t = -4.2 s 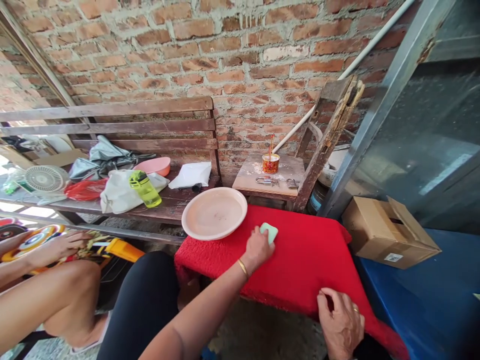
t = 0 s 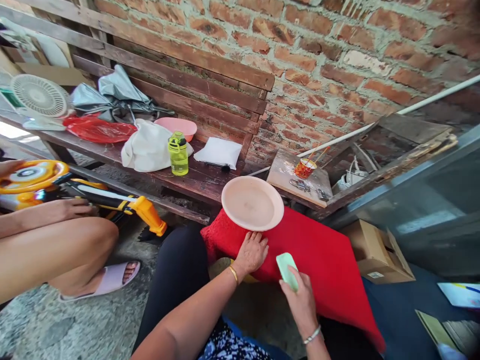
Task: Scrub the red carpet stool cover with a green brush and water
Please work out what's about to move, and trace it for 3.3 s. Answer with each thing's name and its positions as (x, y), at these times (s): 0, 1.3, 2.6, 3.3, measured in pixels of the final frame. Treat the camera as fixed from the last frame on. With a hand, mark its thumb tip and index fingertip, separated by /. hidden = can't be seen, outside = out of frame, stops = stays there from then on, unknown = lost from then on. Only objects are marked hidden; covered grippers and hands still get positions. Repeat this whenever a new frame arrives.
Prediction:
green scrub brush: (287, 271) (312, 287) (300, 272) (290, 264)
right hand: (284, 280)/(288, 267) (307, 295)/(310, 286) (297, 282)/(298, 272) (289, 274)/(290, 265)

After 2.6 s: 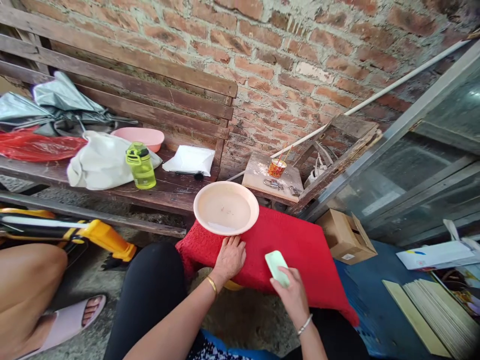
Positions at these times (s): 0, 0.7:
green scrub brush: (277, 268) (268, 261)
right hand: (275, 278)/(277, 268) (267, 271)/(269, 263)

